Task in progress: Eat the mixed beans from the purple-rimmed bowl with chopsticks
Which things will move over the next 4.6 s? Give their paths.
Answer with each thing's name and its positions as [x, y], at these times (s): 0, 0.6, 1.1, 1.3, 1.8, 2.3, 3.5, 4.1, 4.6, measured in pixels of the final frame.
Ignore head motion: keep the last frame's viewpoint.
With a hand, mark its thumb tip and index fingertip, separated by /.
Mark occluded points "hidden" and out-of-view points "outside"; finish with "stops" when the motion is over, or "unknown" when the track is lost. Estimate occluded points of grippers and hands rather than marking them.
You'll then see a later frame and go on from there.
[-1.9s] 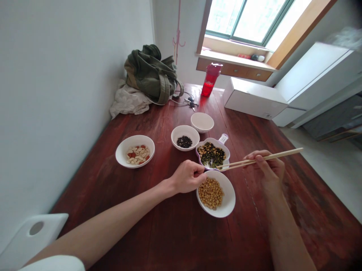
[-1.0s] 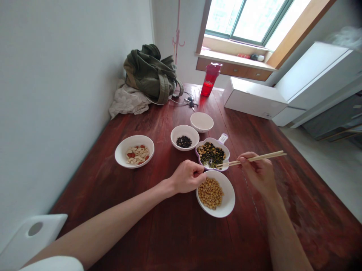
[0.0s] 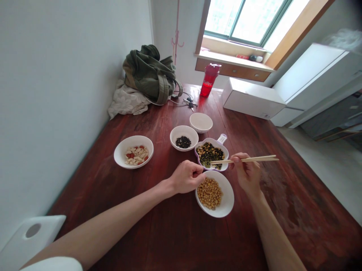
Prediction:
pair of wooden chopsticks: [244, 160] [252, 162] [247, 161] [249, 160] [253, 156] [239, 157] [236, 158] stops
left hand: [203, 176]/[192, 179] [204, 176]/[191, 178] [204, 176]/[192, 179] [205, 172]/[193, 178] [203, 162]/[201, 163] [201, 162]/[204, 163] [203, 168]/[205, 162] [201, 168]/[204, 168] [203, 167]/[203, 167]
right hand: [235, 159]/[232, 161] [241, 160]/[238, 164] [237, 161]/[233, 163] [240, 159]/[236, 162] [245, 153]/[241, 155] [232, 155]/[228, 159] [231, 155]/[227, 159] [233, 154]/[226, 158] [234, 152]/[229, 157]

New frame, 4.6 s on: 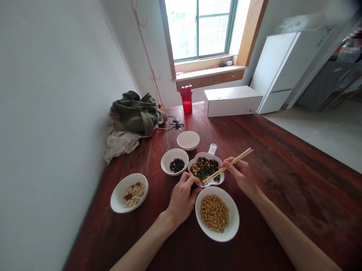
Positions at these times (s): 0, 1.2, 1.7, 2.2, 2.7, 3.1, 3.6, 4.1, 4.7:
pair of wooden chopsticks: [228, 166] [236, 161] [236, 161] [236, 161] [246, 161] [229, 168] [225, 167] stops
left hand: [201, 187]/[201, 186] [201, 187]/[203, 188] [200, 187]/[204, 190] [206, 191]/[209, 192] [206, 194]/[192, 202] [206, 194]/[195, 203] stops
right hand: [224, 162]/[222, 168] [231, 158]/[228, 164] [231, 159]/[229, 164] [231, 159]/[229, 163] [237, 159]/[234, 161] [221, 167]/[219, 168] [218, 166]/[217, 167] [219, 166]/[218, 166] [220, 164]/[218, 164]

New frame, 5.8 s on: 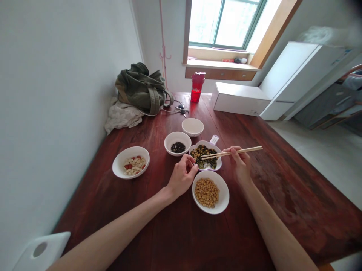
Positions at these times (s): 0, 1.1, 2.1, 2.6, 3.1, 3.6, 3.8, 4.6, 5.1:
pair of wooden chopsticks: [232, 152] [233, 153] [230, 155] [232, 154] [240, 151] [244, 151] [243, 151] [240, 151] [237, 152]
left hand: [198, 165]/[195, 164] [205, 173]/[206, 161] [205, 172]/[199, 156] [205, 173]/[200, 162] [205, 173]/[193, 179] stops
right hand: [232, 149]/[229, 151] [228, 150]/[224, 153] [225, 153]/[222, 155] [227, 151]/[224, 154] [235, 148]/[232, 150] [239, 147]/[237, 150] [239, 147]/[236, 149] [234, 147]/[232, 150] unknown

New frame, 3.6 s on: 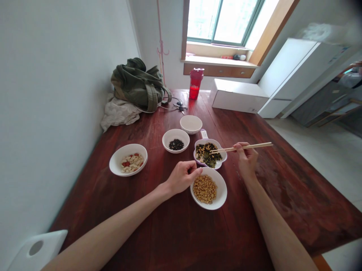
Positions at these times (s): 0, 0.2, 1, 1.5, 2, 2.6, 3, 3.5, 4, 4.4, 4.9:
pair of wooden chopsticks: [242, 148] [241, 147] [237, 148] [235, 148] stops

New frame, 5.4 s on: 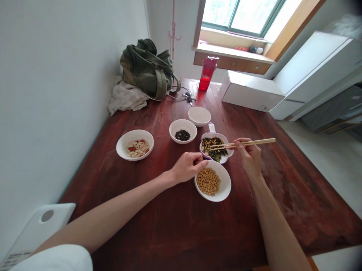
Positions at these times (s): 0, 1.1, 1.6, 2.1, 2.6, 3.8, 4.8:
pair of wooden chopsticks: [243, 144] [251, 144] [241, 146] [239, 145] [243, 143] [247, 145] [242, 145]
right hand: [236, 142]/[235, 142] [237, 144]/[234, 146] [229, 144]/[227, 144] [229, 145]/[226, 145] [234, 142]/[231, 143] [233, 144]/[230, 145] [229, 144]/[228, 145]

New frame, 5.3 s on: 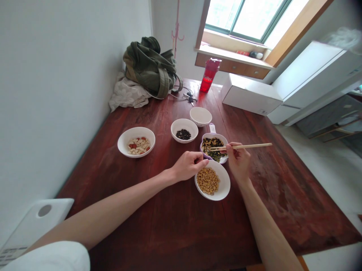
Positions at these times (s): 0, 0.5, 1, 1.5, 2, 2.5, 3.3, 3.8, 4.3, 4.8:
pair of wooden chopsticks: [240, 147] [241, 147] [240, 148] [240, 148] [240, 148] [242, 148] [240, 148] [251, 146] [252, 144] [243, 147]
right hand: [228, 146]/[227, 146] [226, 147]/[226, 147] [226, 147]/[226, 148] [225, 148]/[225, 149] [226, 148]/[225, 148] [231, 145]/[229, 146] [226, 148]/[225, 149] [243, 144]/[241, 146] [240, 141]/[239, 143] [230, 144]/[229, 145]

